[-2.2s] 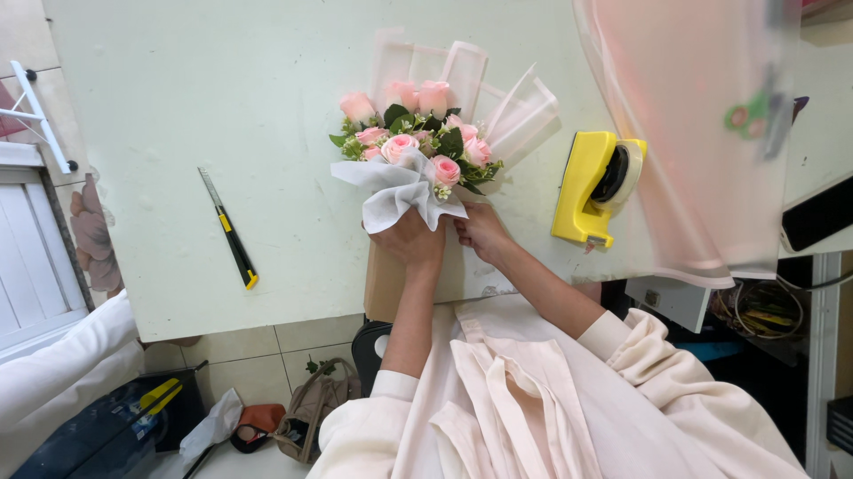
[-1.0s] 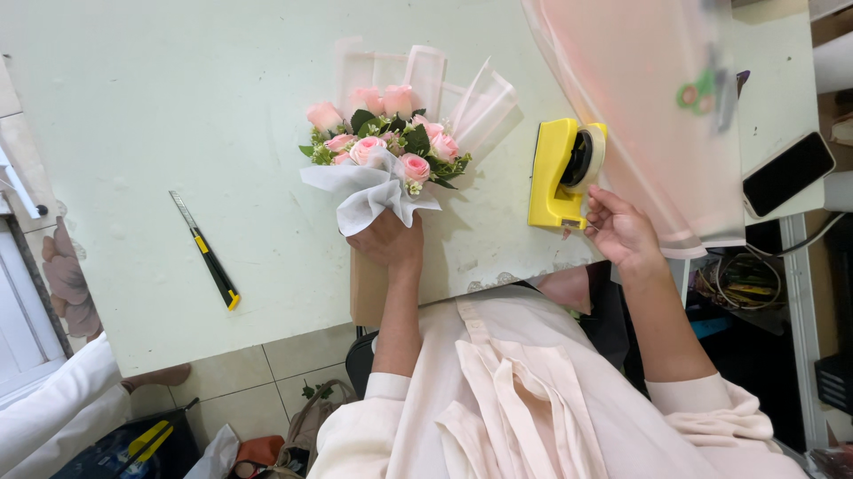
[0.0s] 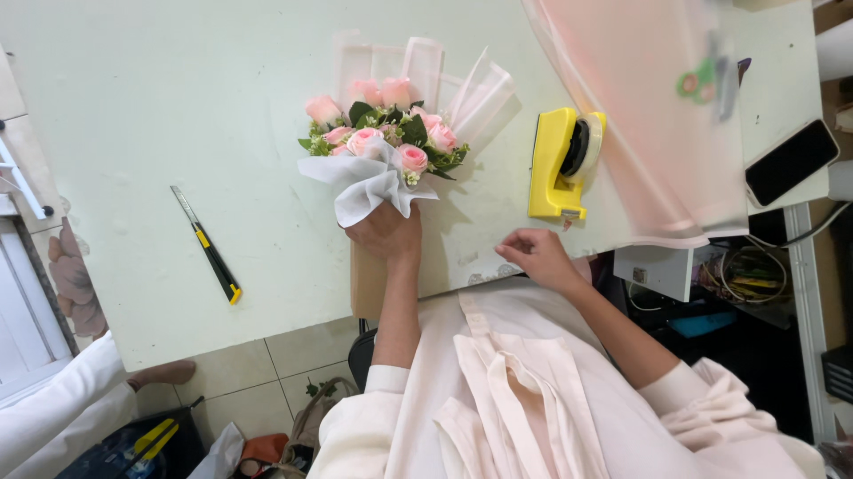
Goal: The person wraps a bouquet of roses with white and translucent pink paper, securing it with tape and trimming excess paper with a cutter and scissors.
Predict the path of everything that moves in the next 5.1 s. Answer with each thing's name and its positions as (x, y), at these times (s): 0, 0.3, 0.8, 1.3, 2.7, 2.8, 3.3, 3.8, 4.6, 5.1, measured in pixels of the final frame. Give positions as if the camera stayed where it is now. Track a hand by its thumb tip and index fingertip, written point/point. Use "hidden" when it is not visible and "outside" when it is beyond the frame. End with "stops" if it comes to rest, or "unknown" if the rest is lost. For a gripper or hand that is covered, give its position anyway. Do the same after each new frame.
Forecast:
right hand: (501, 260)/(502, 257) (436, 211)/(438, 211) (417, 208)/(433, 219) (419, 209)/(433, 216) (414, 216)/(422, 210) (416, 214)/(422, 214) (418, 215)/(423, 210) (412, 210)/(426, 197) (424, 214)/(430, 215) (416, 215)/(423, 215)

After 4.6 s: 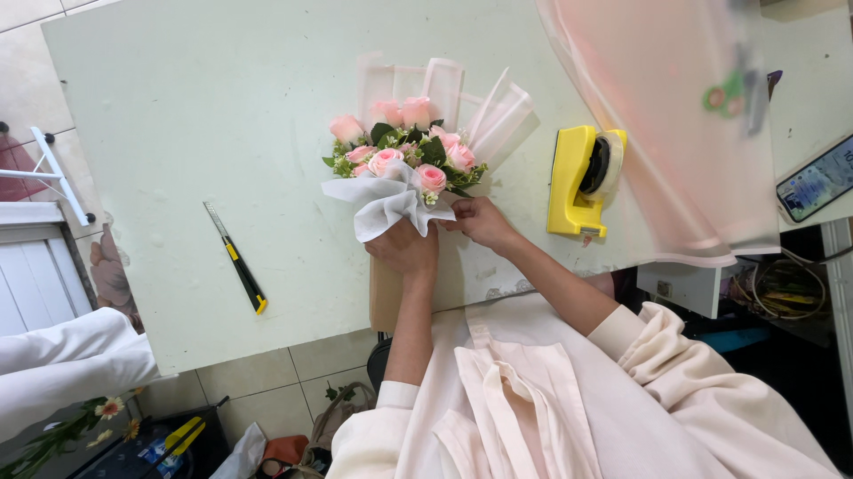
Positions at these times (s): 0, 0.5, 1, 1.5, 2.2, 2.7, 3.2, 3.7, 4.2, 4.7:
right hand: (443, 231)/(449, 231) (435, 230)/(442, 230) (437, 219)/(441, 226) (453, 229)/(441, 230) (456, 232)/(448, 229) (447, 219)/(440, 215) (450, 210)/(448, 214) (449, 210)/(446, 217) (453, 220)/(451, 219) (451, 225)/(449, 218)

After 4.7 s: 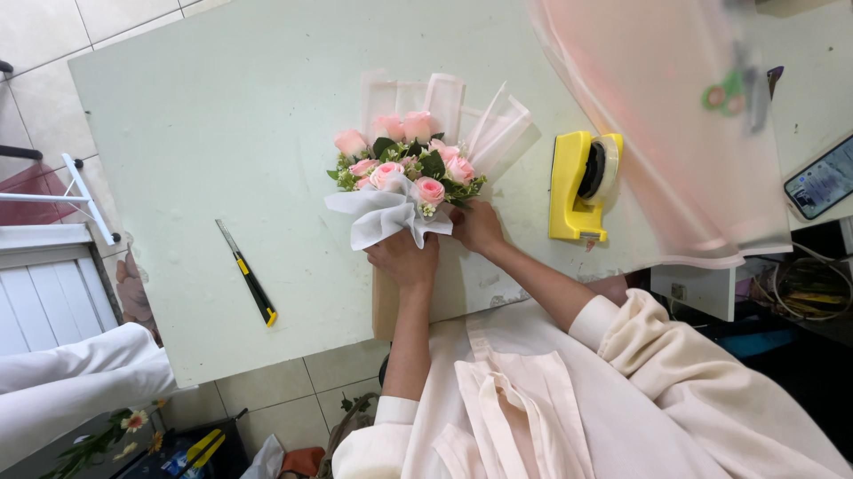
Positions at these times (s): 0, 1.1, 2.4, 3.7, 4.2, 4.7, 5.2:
pink rose bouquet with paper wrap and cardboard base: (405, 190) (403, 193) (390, 192) (401, 206) (396, 202) (390, 198) (370, 196)
left hand: (424, 242)/(393, 230) (398, 247)/(382, 238) (382, 252)/(369, 229) (397, 255)/(388, 229) unknown
right hand: (452, 235)/(451, 228) (437, 243)/(438, 251) (403, 253)/(414, 238) (405, 256)/(416, 239) (400, 250)/(413, 235) (390, 255)/(408, 241) (394, 240)/(399, 244)

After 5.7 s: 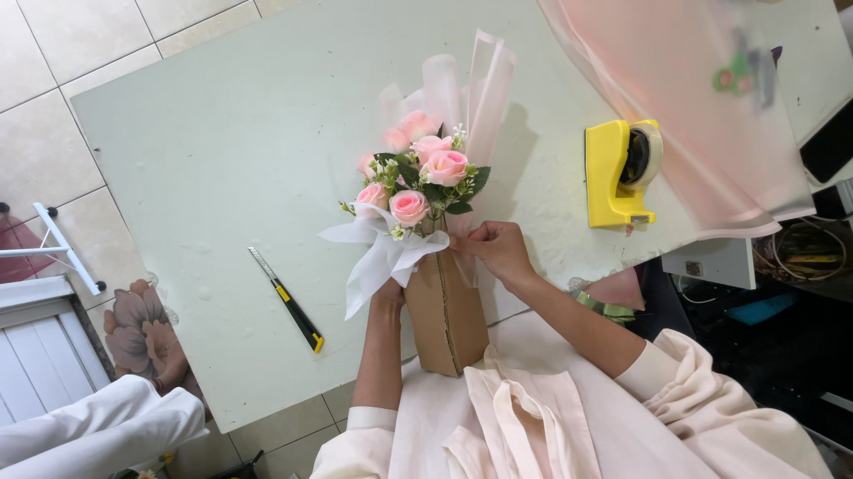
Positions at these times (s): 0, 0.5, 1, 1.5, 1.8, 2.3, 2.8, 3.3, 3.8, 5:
pink rose bouquet with paper wrap and cardboard base: (426, 210) (424, 212) (410, 208) (402, 205) (390, 200) (393, 207) (388, 203) (373, 224) (371, 233) (362, 231)
left hand: (402, 275)/(405, 245) (396, 284)/(404, 249) (386, 290)/(401, 249) (398, 282)/(419, 240) (386, 279)/(413, 234) (384, 287)/(416, 241) (398, 270)/(447, 211) (386, 288)/(437, 226) (386, 297)/(439, 232) (386, 274)/(420, 225)
right hand: (456, 248)/(469, 255) (453, 246)/(469, 257) (472, 235)/(464, 238) (637, 215)/(646, 211) (634, 206)/(633, 212) (667, 199)/(663, 207) (627, 245)/(629, 254) (597, 272)/(606, 270) (473, 285)/(471, 286) (432, 279)/(440, 273)

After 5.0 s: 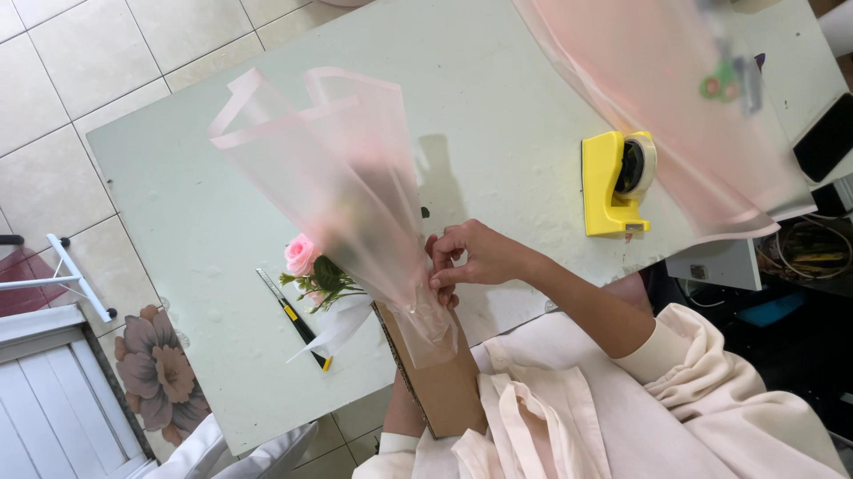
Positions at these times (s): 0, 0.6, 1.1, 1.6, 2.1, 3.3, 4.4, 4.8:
pink rose bouquet with paper wrap and cardboard base: (365, 249) (369, 247) (368, 249) (364, 250) (372, 245) (390, 238) (439, 213) (451, 211)
left hand: (390, 290)/(422, 241) (395, 285)/(421, 237) (399, 287)/(416, 241) (407, 281)/(415, 240) (412, 276)/(411, 240) (424, 263)/(404, 239) (471, 246)/(418, 230) (469, 248)/(420, 243)
right hand: (434, 294)/(442, 287) (436, 291)/(436, 273) (438, 287)/(434, 275) (440, 285)/(447, 273) (454, 282)/(452, 260) (461, 268)/(460, 267) (492, 244)/(485, 237) (487, 246)/(489, 240)

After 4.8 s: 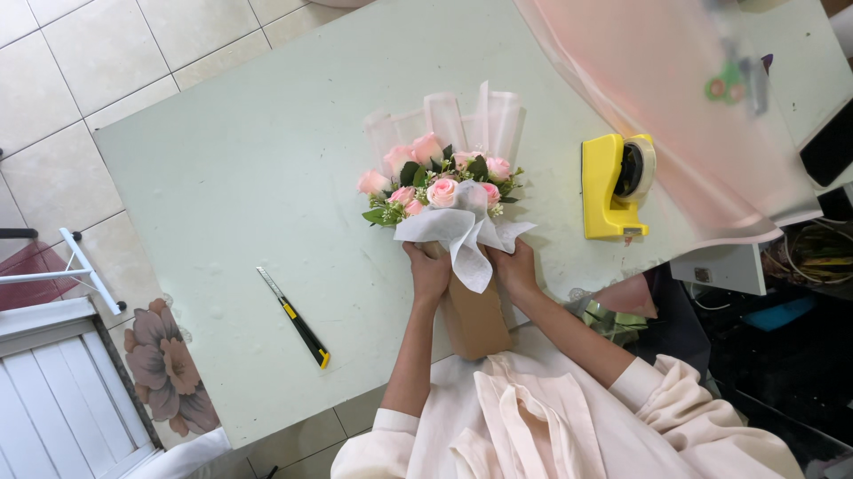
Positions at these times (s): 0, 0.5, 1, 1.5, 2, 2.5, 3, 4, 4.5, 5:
left hand: (466, 246)/(418, 240) (465, 243)/(418, 243) (444, 264)/(416, 261) (470, 258)/(433, 254) (478, 259)/(449, 261) (474, 263)/(447, 262) (479, 259)/(450, 263) (477, 266)/(440, 265) stops
right hand: (485, 244)/(488, 238) (482, 246)/(484, 247) (480, 257)/(483, 256) (475, 258)/(469, 259) (474, 264)/(471, 267) (641, 218)/(650, 211) (656, 207)/(659, 213) (630, 262)/(630, 255) (505, 268)/(503, 267) (481, 258)/(496, 264)

